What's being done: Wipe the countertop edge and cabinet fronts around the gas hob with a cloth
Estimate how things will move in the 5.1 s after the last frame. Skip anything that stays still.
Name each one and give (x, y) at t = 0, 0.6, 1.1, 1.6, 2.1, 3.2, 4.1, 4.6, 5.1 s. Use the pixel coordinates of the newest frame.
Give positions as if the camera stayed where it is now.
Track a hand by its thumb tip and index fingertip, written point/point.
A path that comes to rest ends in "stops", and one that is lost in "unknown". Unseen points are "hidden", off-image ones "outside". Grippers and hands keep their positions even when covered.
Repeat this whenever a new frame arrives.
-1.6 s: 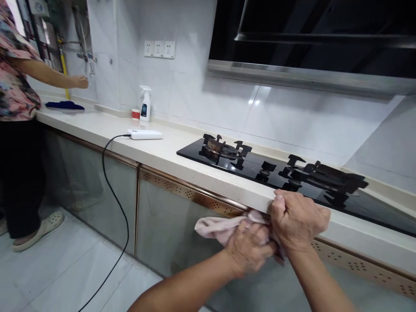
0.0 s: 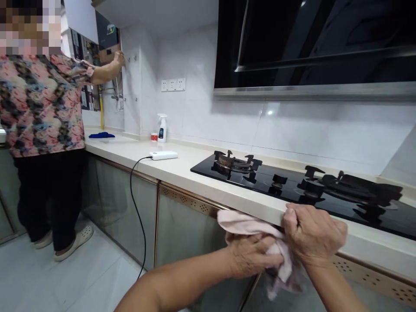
pale pink cloth with purple stripe: (261, 242) (160, 197) (195, 217) (193, 213) (207, 216) (255, 246) outside outside (261, 233)
left hand: (265, 263)/(276, 258) (163, 197)/(164, 188) (201, 213)/(199, 204) (189, 218)/(192, 207) (211, 224)/(212, 214) (264, 266)/(275, 249) outside/(318, 306) (295, 286)/(281, 257) (265, 260)/(260, 250)
right hand: (290, 209)/(290, 207) (291, 211)/(289, 206) (291, 210)/(290, 207) (292, 209)/(289, 207) (294, 206)/(291, 209) (281, 272)/(289, 265) outside outside (256, 239)/(272, 225)

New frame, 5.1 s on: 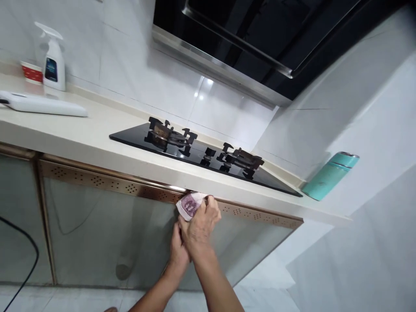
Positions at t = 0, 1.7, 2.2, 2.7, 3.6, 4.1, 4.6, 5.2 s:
pale pink cloth with purple stripe: (191, 205) (241, 226) (289, 242) (202, 218) (159, 209) (80, 184) (179, 215) (250, 256)
left hand: (192, 228)/(188, 219) (174, 205)/(177, 192) (178, 205)/(176, 191) (171, 208)/(174, 194) unknown
right hand: (186, 212)/(200, 196) (238, 225)/(238, 209) (291, 230)/(296, 220) (196, 218)/(202, 197) (141, 211)/(134, 191) (43, 192)/(35, 175) (174, 215)/(170, 197) (264, 240)/(257, 231)

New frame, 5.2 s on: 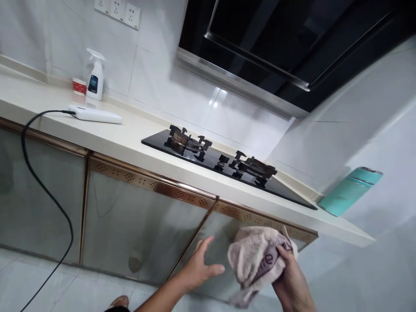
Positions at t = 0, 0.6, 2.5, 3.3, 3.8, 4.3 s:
pale pink cloth with purple stripe: (259, 260) (261, 214) (328, 221) (196, 173) (203, 180) (210, 187)
left hand: (223, 271)/(212, 239) (220, 206)/(225, 183) (188, 166)/(180, 162) (178, 164)/(174, 167) (184, 162)/(177, 166) (183, 160)/(179, 155)

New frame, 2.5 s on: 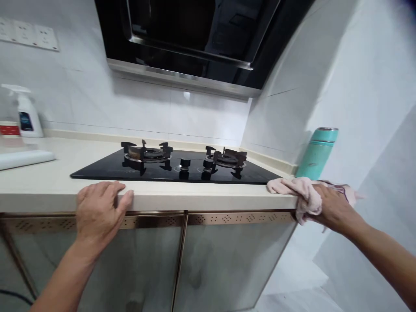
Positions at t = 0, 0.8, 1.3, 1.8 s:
pale pink cloth with purple stripe: (307, 194) (146, 195) (157, 200) (168, 205)
left hand: (130, 192)/(124, 188) (109, 197)/(116, 198) (120, 190)/(121, 195) (110, 191)/(111, 183)
right hand: (298, 192)/(301, 189) (137, 197)/(135, 188) unknown

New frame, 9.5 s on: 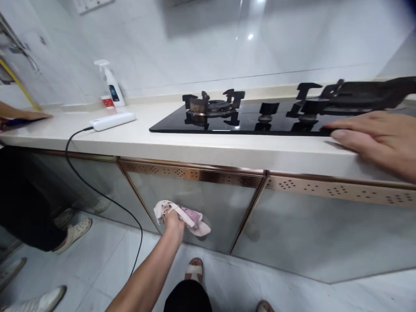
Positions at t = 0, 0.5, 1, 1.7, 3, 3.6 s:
pale pink cloth with purple stripe: hidden hidden (249, 257) (290, 245) hidden (311, 230)

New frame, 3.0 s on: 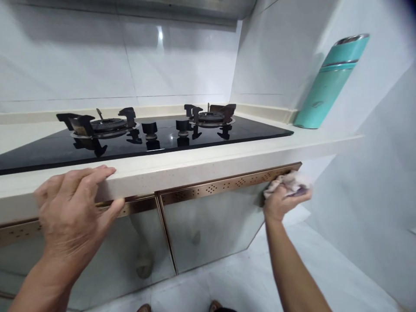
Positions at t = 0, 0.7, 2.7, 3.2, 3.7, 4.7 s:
left hand: (124, 192)/(114, 170) (119, 187)/(112, 169) (129, 202)/(128, 181) (132, 198)/(127, 176) (132, 197)/(125, 175) (131, 191)/(122, 174)

